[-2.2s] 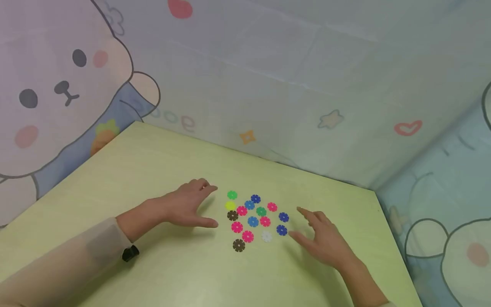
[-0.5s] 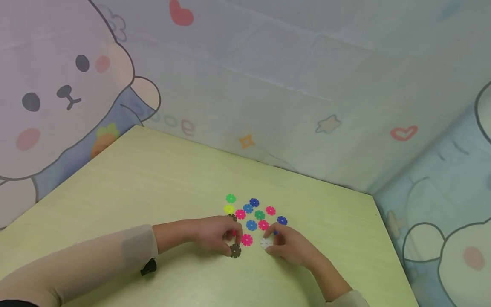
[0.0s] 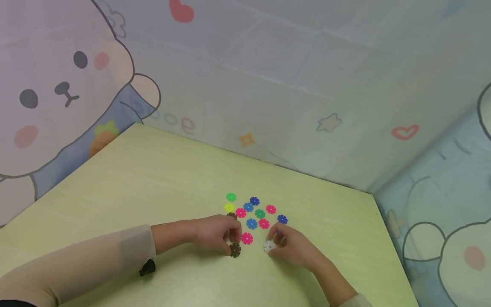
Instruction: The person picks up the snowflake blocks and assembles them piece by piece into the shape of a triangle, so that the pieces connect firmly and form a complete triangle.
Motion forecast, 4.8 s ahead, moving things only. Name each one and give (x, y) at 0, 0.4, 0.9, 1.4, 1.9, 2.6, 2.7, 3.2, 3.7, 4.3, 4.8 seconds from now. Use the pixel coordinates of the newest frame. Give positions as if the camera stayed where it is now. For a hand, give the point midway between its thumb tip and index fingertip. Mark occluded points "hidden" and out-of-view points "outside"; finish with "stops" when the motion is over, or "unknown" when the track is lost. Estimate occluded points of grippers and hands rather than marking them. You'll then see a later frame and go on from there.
brown snowflake block: (235, 250) (235, 252) (242, 223) (249, 218) (252, 219) (252, 221) (252, 221) (252, 225) (252, 228) (248, 222) (243, 215)
white snowflake block: (269, 246) (272, 244) (274, 227) (265, 221) (264, 221) (263, 223) (263, 224) (262, 227) (259, 227) (258, 226) (253, 217)
left hand: (233, 243) (233, 242) (241, 217) (248, 210) (250, 213) (252, 219) (252, 219) (252, 221) (253, 223) (252, 225) (248, 215)
right hand: (266, 241) (266, 238) (269, 225) (265, 217) (263, 217) (262, 220) (262, 222) (262, 227) (260, 228) (259, 227) (280, 228)

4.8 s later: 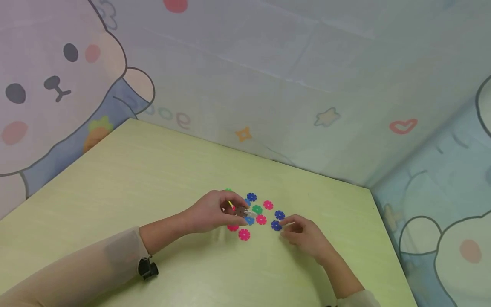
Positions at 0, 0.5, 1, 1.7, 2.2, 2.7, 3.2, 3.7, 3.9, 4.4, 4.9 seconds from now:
dark blue snowflake block: (276, 225) (276, 227) (276, 230) (276, 233) (265, 220) (262, 221) (260, 222) (258, 222) (259, 222) (256, 222) (255, 222)
right hand: (277, 224) (274, 228) (272, 225) (272, 226) (264, 215) (260, 217) stops

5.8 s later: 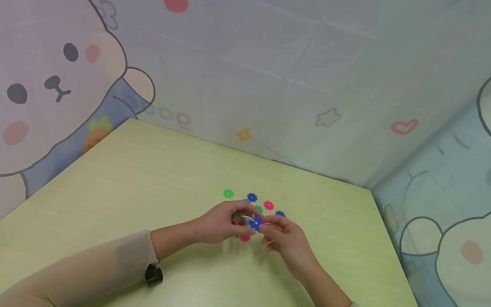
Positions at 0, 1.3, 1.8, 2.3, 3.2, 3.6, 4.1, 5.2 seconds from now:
dark blue snowflake block: (280, 214) (280, 215) (282, 220) (276, 227) (265, 221) stops
right hand: (258, 218) (276, 211) (279, 216) (274, 219) (264, 217) stops

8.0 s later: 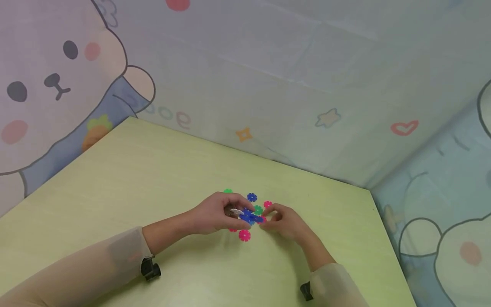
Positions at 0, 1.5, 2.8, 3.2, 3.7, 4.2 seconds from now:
brown snowflake block: (229, 211) (231, 214) (236, 203) (246, 196) (253, 201) (254, 206)
white snowflake block: (237, 211) (240, 215) (245, 208) (252, 204) (254, 211) (253, 214)
dark blue snowflake block: (247, 217) (249, 219) (254, 216) (258, 212) (256, 220) (253, 222)
dark blue snowflake block: (257, 219) (259, 223) (262, 223) (264, 222) (257, 229) (252, 230)
pink snowflake block: (262, 220) (270, 225) (269, 229) (269, 230) (259, 237) (253, 237)
left hand: (249, 215) (251, 218) (252, 198) (245, 196) (250, 199) (251, 202)
right hand: (259, 216) (268, 218) (264, 221) (266, 221) (258, 231) (269, 218)

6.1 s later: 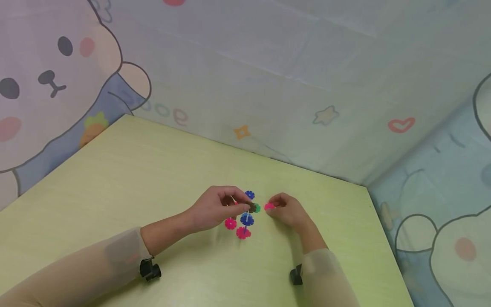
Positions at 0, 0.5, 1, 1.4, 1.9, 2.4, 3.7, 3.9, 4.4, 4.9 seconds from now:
brown snowflake block: (250, 207) (249, 204) (251, 205) (251, 205) (251, 206) (249, 204) (239, 198) (236, 195) (233, 195) (235, 198)
pink snowflake block: (244, 235) (243, 233) (244, 234) (243, 232) (245, 230) (235, 221) (230, 215) stops
pink snowflake block: (269, 207) (276, 206) (267, 209) (263, 210) (262, 210) (258, 209) (251, 203) (248, 199) stops
right hand: (266, 203) (272, 200) (265, 204) (260, 205) (258, 204) (258, 204) (255, 200) (251, 211) (239, 225) (247, 225)

